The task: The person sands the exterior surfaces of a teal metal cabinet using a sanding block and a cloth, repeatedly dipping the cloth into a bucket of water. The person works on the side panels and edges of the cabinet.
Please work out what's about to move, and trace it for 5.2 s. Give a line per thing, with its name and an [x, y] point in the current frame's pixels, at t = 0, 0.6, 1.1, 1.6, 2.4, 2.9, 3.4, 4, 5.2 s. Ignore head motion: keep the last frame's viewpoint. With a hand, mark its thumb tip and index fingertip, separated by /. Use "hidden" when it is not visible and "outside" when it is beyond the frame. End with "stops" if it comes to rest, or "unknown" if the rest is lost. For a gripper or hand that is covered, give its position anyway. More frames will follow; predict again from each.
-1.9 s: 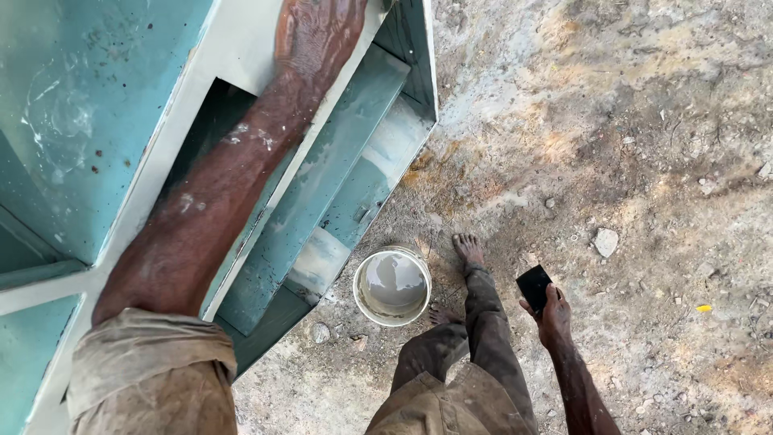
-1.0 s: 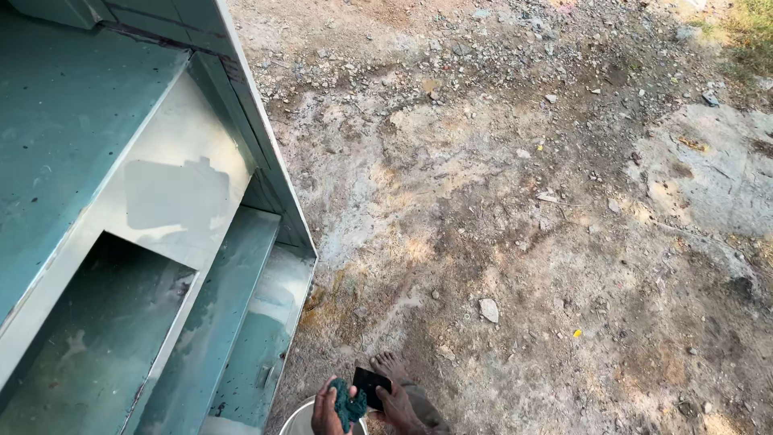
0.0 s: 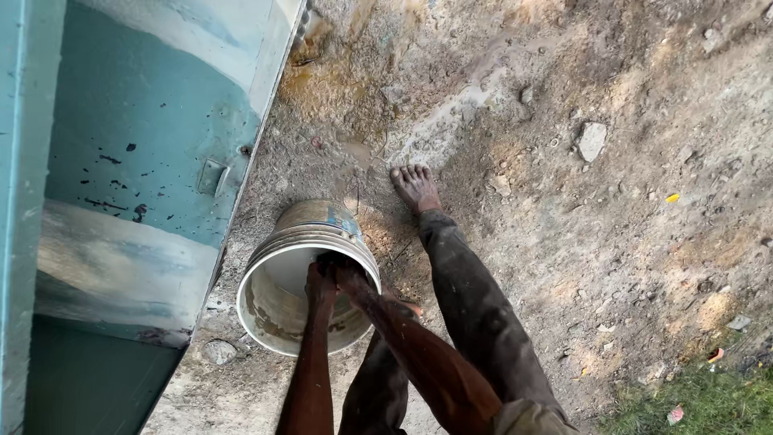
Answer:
left hand: [333, 256]/[326, 255] [328, 296]/[332, 289] unknown
right hand: [324, 275]/[323, 263] [342, 304]/[341, 282] unknown

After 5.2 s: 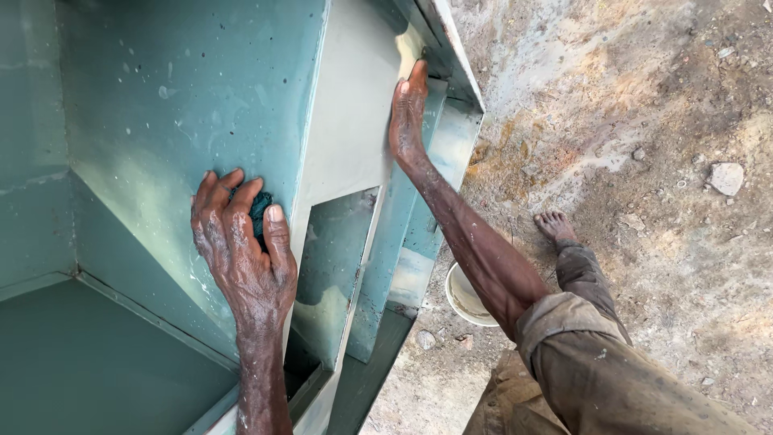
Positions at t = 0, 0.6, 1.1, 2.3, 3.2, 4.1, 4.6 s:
teal cloth: [260, 213] [257, 215] [256, 216] [269, 178] [258, 204] [257, 216] [253, 224]
black sanding block: hidden hidden [317, 78] [335, 117] hidden [355, 31] [282, 80]
left hand: [274, 205]/[257, 184] [274, 209]/[258, 189] [268, 210]/[254, 187] [267, 189]/[263, 155] [277, 200]/[257, 174] [278, 215]/[256, 188] [272, 220]/[250, 194]
right hand: [381, 75]/[407, 35] [350, 97]/[378, 43] [347, 106]/[366, 49] [337, 164]/[361, 115] [356, 130]/[386, 94] [345, 92]/[375, 37] [329, 127]/[352, 66]

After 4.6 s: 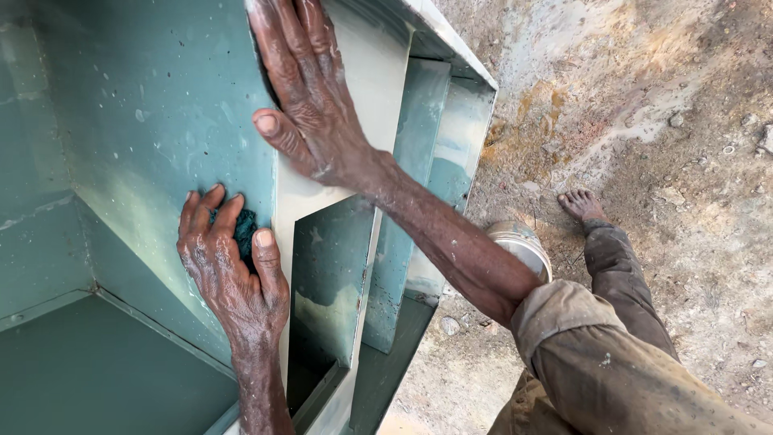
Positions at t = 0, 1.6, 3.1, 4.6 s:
teal cloth: [245, 232] [248, 200] [246, 209] [246, 222]
black sanding block: [266, 75] [386, 186] [335, 62] [322, 42]
left hand: [263, 227]/[240, 201] [261, 206]/[246, 183] [259, 222]/[247, 179] [251, 242]/[241, 187]
right hand: [322, 120]/[338, 51] [400, 160]/[404, 132] [327, 109]/[357, 55] [307, 146]/[332, 75]

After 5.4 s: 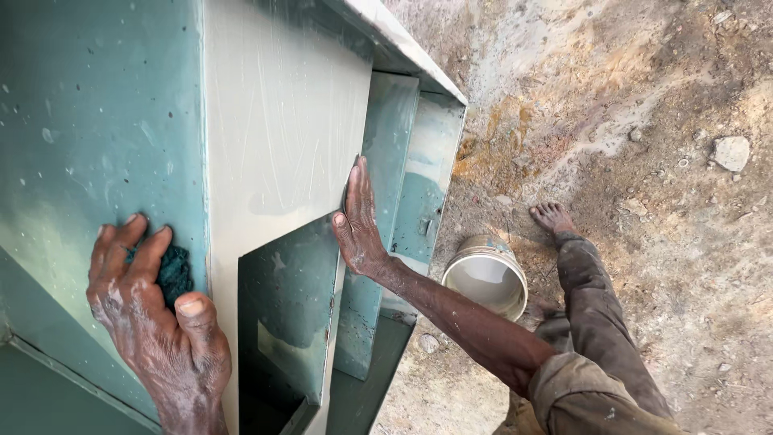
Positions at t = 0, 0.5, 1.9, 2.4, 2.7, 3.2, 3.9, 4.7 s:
teal cloth: [173, 273] [176, 270] [175, 270] [173, 267] [172, 260] [167, 257] [163, 255] [169, 262]
black sanding block: [297, 64] [309, 68] [340, 57] [257, 85] [263, 116] [271, 162] [347, 163] hidden
left hand: [191, 279]/[170, 236] [201, 277]/[173, 239] [201, 273]/[170, 232] [188, 286]/[166, 229] [175, 295]/[170, 218] [142, 303]/[163, 211] [143, 297]/[157, 212] [175, 285]/[161, 224]
right hand: [335, 176]/[358, 127] [299, 121]/[319, 54] [297, 107]/[323, 44] [270, 169]/[299, 101] [315, 177]/[348, 135] [271, 219]/[301, 171] [302, 175]/[340, 132] [304, 101]/[340, 53]

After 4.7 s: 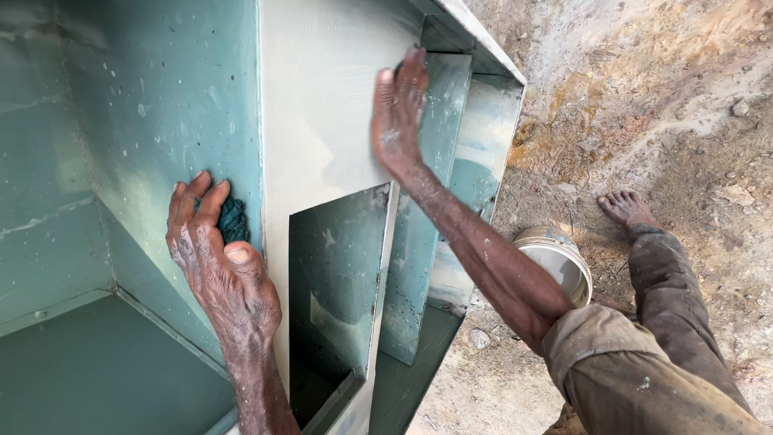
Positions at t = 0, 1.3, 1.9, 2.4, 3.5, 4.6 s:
teal cloth: [232, 221] [230, 230] [231, 213] hidden hidden [289, 87]
black sanding block: hidden [405, 77] [443, 153] [470, 204] hidden [621, 207]
left hand: [235, 238]/[227, 190] [242, 236]/[219, 200] [240, 220]/[226, 194] unknown
right hand: [354, 79]/[390, 30] [389, 111]/[412, 65] [393, 157]/[410, 114] [474, 213]/[467, 182] [534, 254]/[536, 251] [610, 203]/[596, 195]

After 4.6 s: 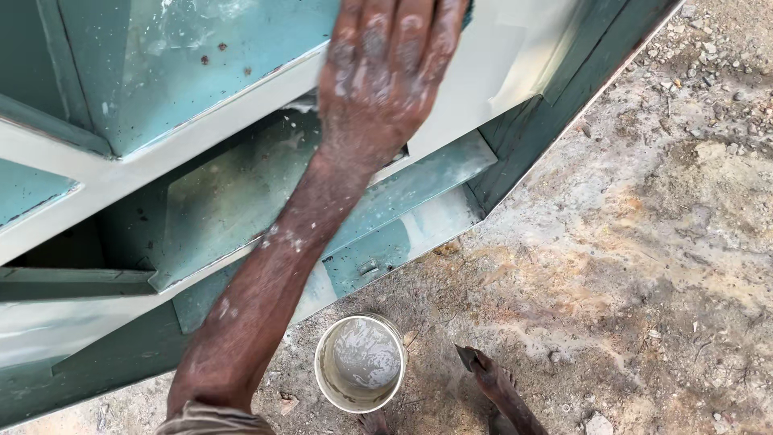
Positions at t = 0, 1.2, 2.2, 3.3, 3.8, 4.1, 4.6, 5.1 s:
teal cloth: [466, 14] hidden [449, 124] hidden hidden hidden hidden hidden
black sanding block: [467, 358] [523, 370] [543, 387] hidden [423, 33] [552, 44] [479, 49] [475, 42]
left hand: [402, 49]/[424, 6] [518, 5]/outside [417, 154]/[456, 139] [442, 160]/[432, 151] [365, 184]/[364, 164] [369, 187]/[369, 164] [369, 187]/[371, 163] [369, 192]/[367, 169]
right hand: [465, 348]/[459, 336] [520, 357]/[515, 351] [542, 374]/[537, 375] [467, 82]/[512, 64] [455, 51]/[517, 28] [479, 65]/[535, 51] [463, 22]/outside [463, 7]/outside

